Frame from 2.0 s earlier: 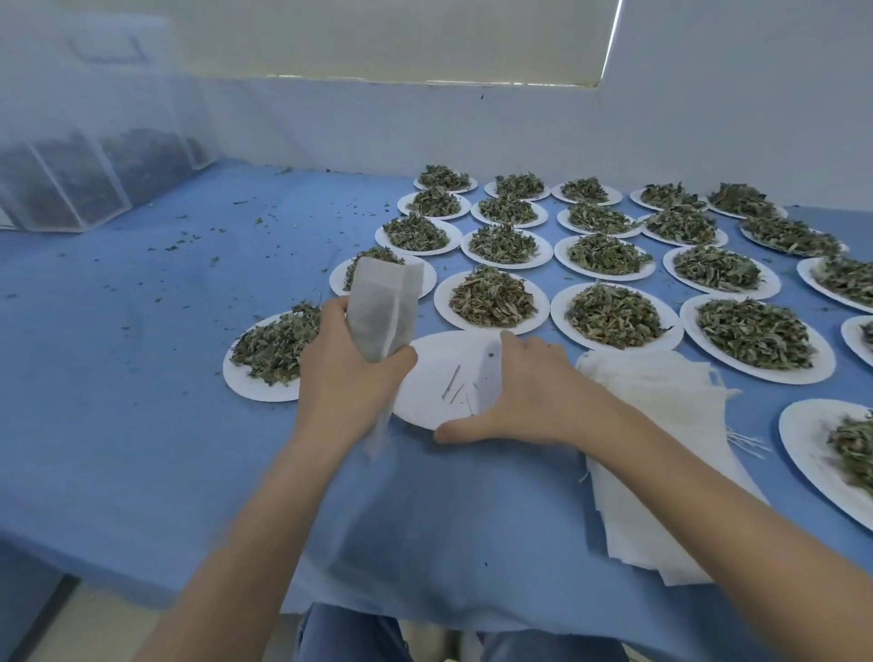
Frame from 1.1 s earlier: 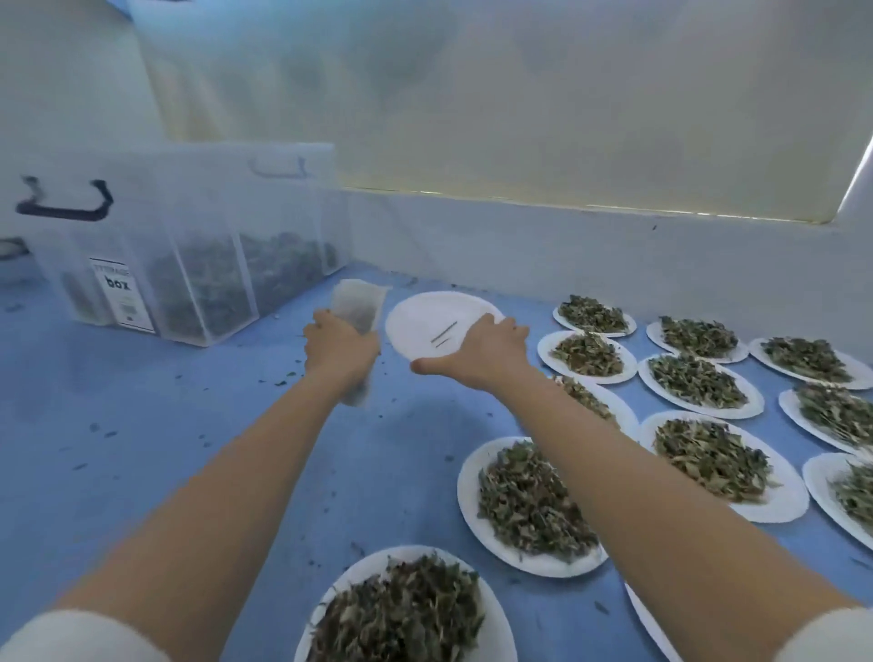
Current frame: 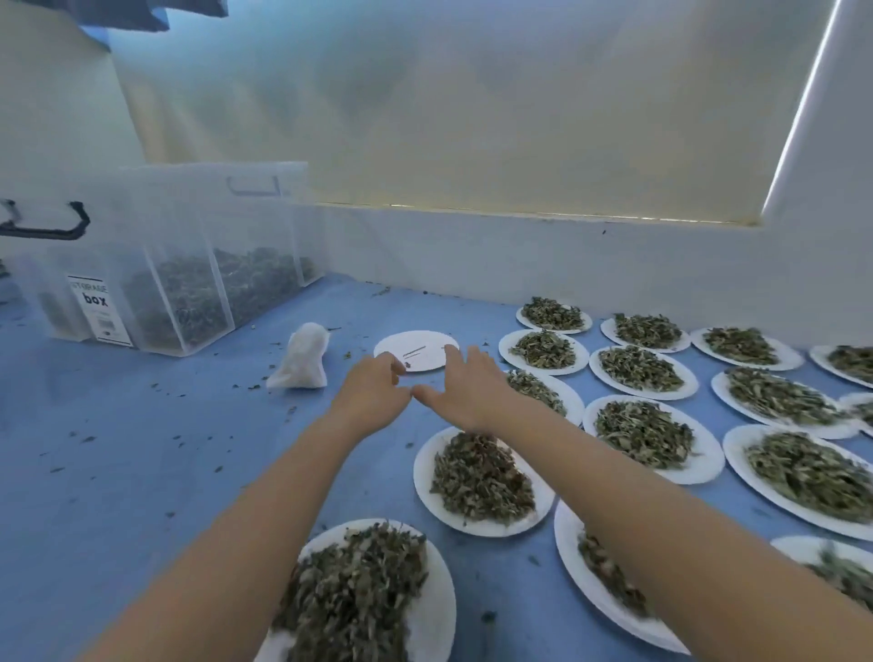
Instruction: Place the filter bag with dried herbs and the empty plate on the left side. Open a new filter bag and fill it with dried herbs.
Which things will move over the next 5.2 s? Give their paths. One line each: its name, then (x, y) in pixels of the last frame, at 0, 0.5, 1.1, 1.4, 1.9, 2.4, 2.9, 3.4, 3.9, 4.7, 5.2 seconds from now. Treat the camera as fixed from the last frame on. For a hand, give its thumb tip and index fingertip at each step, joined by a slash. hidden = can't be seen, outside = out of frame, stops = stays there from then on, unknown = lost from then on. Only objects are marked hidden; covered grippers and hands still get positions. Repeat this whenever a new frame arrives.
white paper plate: (355, 607) (355, 607) (375, 609) (359, 606) (364, 610) outside outside outside stops
white filter bag: outside outside outside outside outside outside outside outside outside (520, 654) (562, 558)
pile of dried herbs: (352, 595) (352, 595) (401, 599) (384, 593) (371, 606) outside outside outside stops
left hand: (407, 382)/(402, 366) (366, 523)/(354, 494) (329, 562)/(304, 528) (303, 570)/(284, 544) (301, 588)/(293, 544) (506, 653)/(488, 591) outside/(598, 647) outside outside (599, 523)/(597, 516) (592, 659)/(568, 441)
right hand: (409, 383)/(446, 342) outside/(451, 543) outside/(445, 598) outside/(413, 560) outside/(383, 546) outside/(640, 619) outside/(696, 651) outside outside (563, 575)/(576, 621) (593, 531)/(541, 540)

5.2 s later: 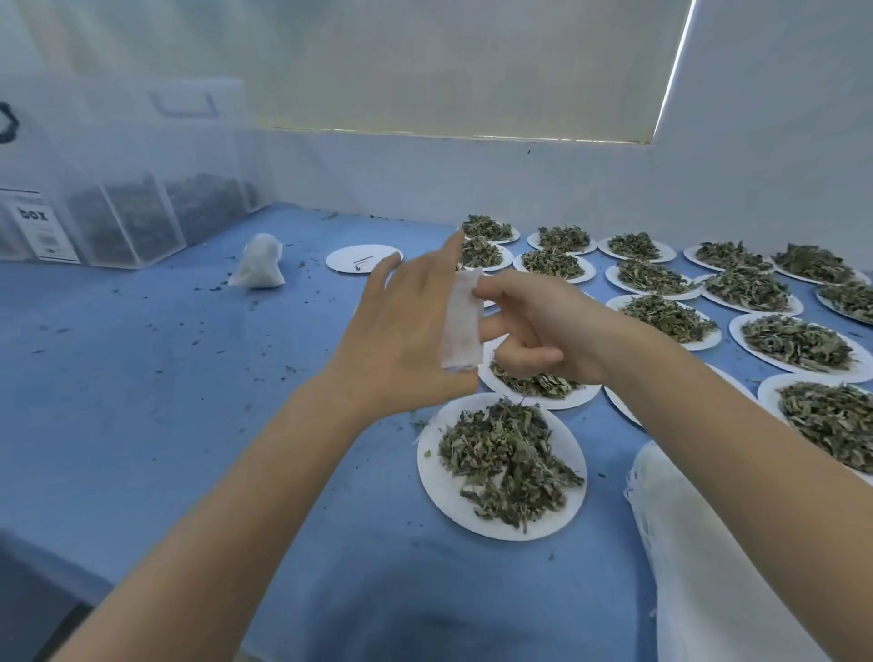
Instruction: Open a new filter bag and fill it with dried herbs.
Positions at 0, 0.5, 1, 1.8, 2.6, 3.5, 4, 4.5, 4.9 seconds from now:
white filter bag: (461, 322) (412, 380) (439, 396) (454, 403) (450, 400) (446, 396) (450, 402) (433, 399) (441, 403)
left hand: (475, 367)/(460, 237) (403, 399)/(413, 342) (414, 404)/(453, 358) (450, 420)/(460, 362) (442, 391)/(438, 365) (455, 387)/(448, 349) (460, 398)/(451, 354) (450, 417)/(449, 352) (452, 427)/(456, 361)
right hand: (475, 291)/(445, 305) (478, 391)/(481, 389) (499, 434)/(485, 414) (469, 404)/(486, 367) (450, 401)/(459, 337) (457, 392)/(443, 393) (457, 391)/(434, 339) (486, 470)/(473, 419) (493, 394)/(491, 372)

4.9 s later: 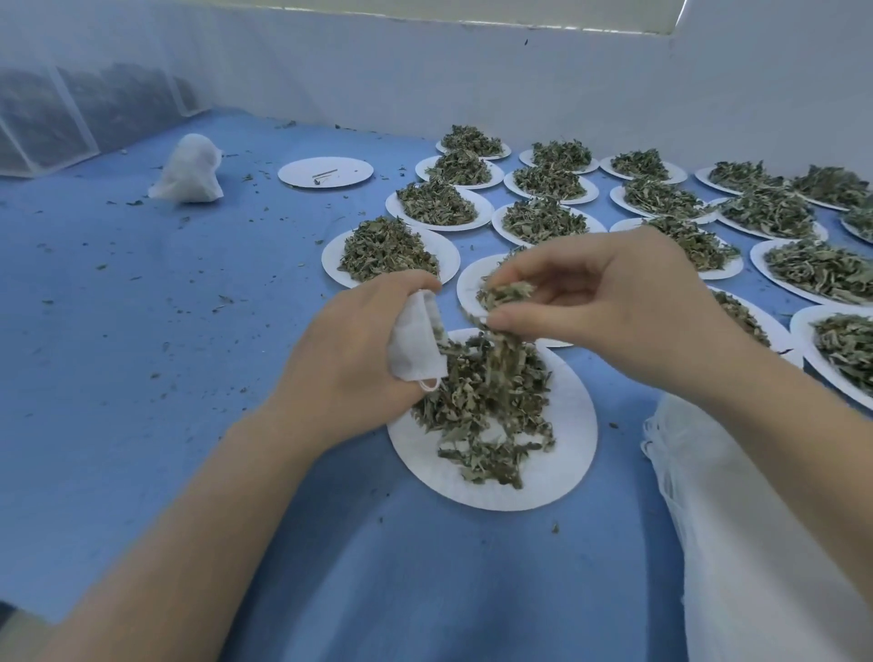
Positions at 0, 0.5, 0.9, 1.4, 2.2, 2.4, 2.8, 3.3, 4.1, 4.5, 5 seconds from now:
white filter bag: (416, 340) (421, 340) (426, 343) (416, 329) (416, 330) (415, 335) (380, 316) (391, 332) (416, 335) (418, 340) (400, 335)
left hand: (430, 369)/(436, 284) (437, 363)/(441, 277) (446, 355)/(439, 279) (456, 353)/(446, 264) (415, 358)/(415, 292) (435, 341)/(417, 289) (403, 350)/(393, 272) (408, 357)/(403, 301) (445, 354)/(433, 288) (439, 363)/(434, 289) (422, 357)/(421, 299)
right hand: (487, 323)/(485, 291) (424, 324)/(413, 328) (444, 328)/(430, 290) (428, 323)/(419, 302) (418, 332)/(395, 331) (416, 340)/(405, 348) (433, 407)/(421, 352) (460, 364)/(437, 342) (447, 338)/(431, 308) (428, 347)/(413, 359) (450, 334)/(421, 304)

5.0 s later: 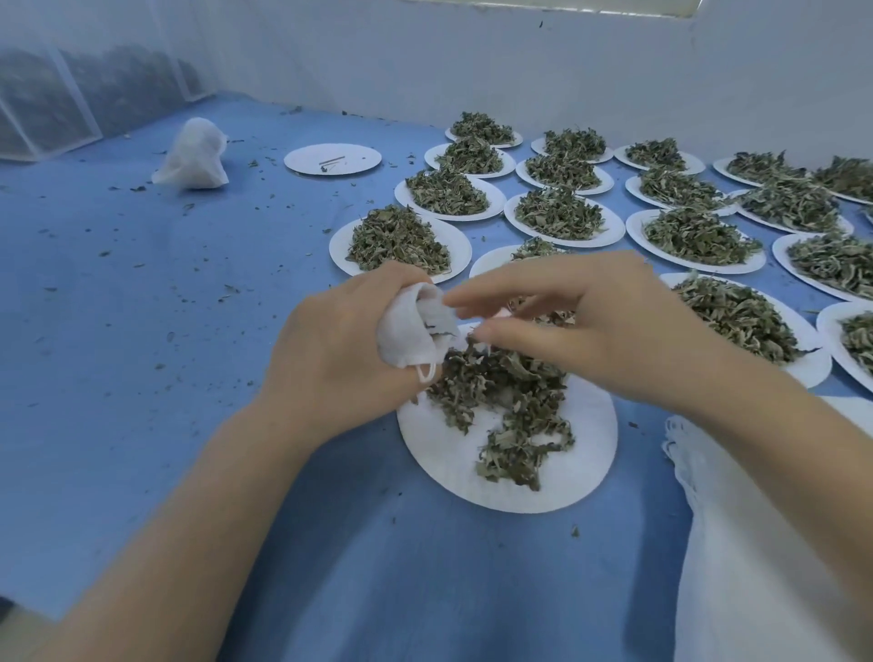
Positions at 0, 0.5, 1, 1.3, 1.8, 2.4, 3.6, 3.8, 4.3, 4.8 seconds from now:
white filter bag: (413, 328) (406, 324) (392, 313) (403, 323) (426, 335) (388, 315) (429, 349) (429, 347) (432, 350) (440, 349)
left hand: (437, 351)/(436, 290) (431, 352)/(428, 284) (420, 336)/(414, 273) (425, 353)/(422, 284) (460, 354)/(447, 290) (414, 341)/(412, 289) (442, 379)/(453, 313) (443, 381)/(453, 311) (448, 383)/(456, 315) (447, 377)/(460, 303)
right hand: (469, 327)/(439, 295) (450, 398)/(451, 335) (427, 390)/(422, 360) (472, 323)/(466, 312) (441, 341)/(421, 312) (447, 355)/(429, 353) (474, 379)/(470, 357) (485, 383)/(474, 323) (511, 339)/(492, 326) (456, 334)/(473, 307)

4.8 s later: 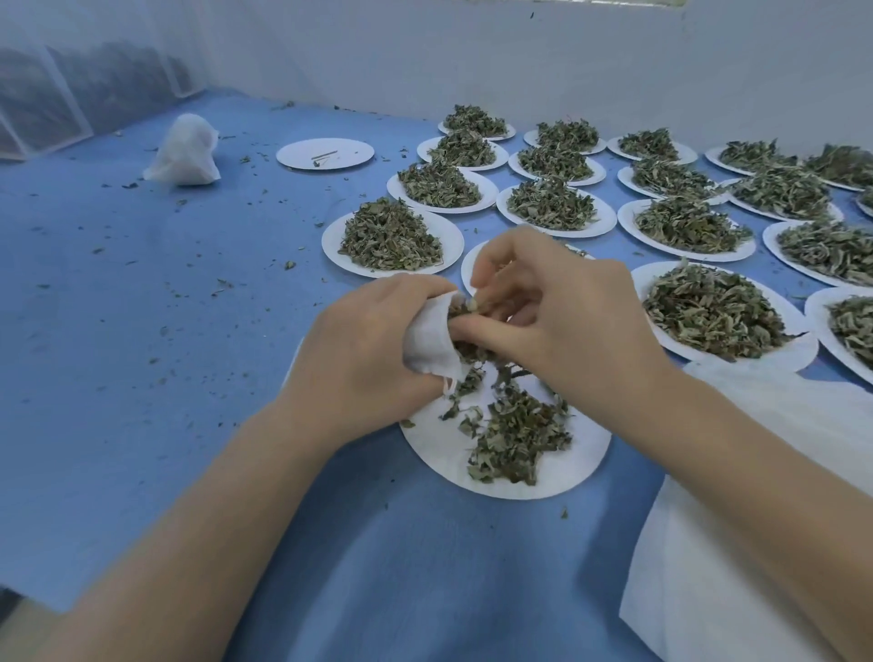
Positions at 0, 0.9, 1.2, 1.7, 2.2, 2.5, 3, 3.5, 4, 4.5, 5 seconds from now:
white filter bag: (431, 338) (445, 351) (427, 326) (438, 352) (424, 313) (425, 317) (430, 324) (434, 328) (432, 320) (416, 308) (416, 306)
left hand: (438, 366)/(450, 293) (454, 354)/(471, 304) (460, 354)/(460, 266) (485, 379)/(501, 281) (417, 348)/(424, 267) (415, 348)/(425, 280) (414, 355)/(421, 293) (434, 366)/(444, 296) (424, 354)/(427, 292) (411, 346)/(417, 283) (415, 342)/(415, 279)
right hand: (445, 322)/(461, 295) (454, 338)/(439, 373) (466, 327)/(450, 346) (462, 370)/(442, 377) (493, 317)/(482, 311) (500, 443)/(459, 382) (517, 325)/(506, 322) (451, 341)/(426, 321) (545, 357)/(498, 353) (501, 387)/(468, 344) (476, 498)/(431, 385)

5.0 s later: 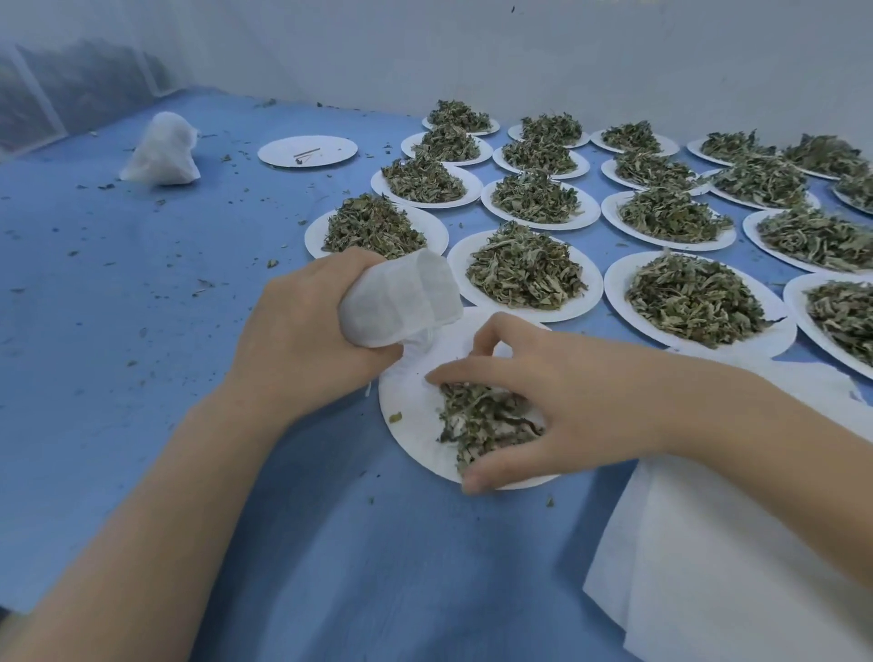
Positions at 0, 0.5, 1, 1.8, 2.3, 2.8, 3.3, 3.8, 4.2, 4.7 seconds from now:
white filter bag: (398, 300) (402, 309) (411, 326) (411, 314) (410, 315) (385, 311) (386, 304) (391, 308) (401, 323) (400, 320)
pile of dried herbs: (484, 420) (488, 388) (475, 318) (396, 329) (396, 330) (374, 325) (372, 320) (377, 325) (388, 337) (380, 331)
left hand: (398, 336)/(397, 273) (401, 341)/(399, 278) (409, 354)/(410, 291) (461, 342)/(447, 301) (468, 351)/(452, 266) (434, 335)/(426, 252) (412, 334)/(409, 262) (414, 340)/(415, 271) (423, 360)/(423, 287) (434, 363)/(421, 266)
right hand: (461, 490)/(415, 379) (460, 395)/(439, 379) (455, 325)/(439, 326) (451, 305)/(418, 279) (434, 313)/(406, 324) (420, 299)/(384, 303) (484, 368)/(442, 384) (501, 439)/(472, 415) (503, 417)/(479, 418) (436, 330)/(397, 280)

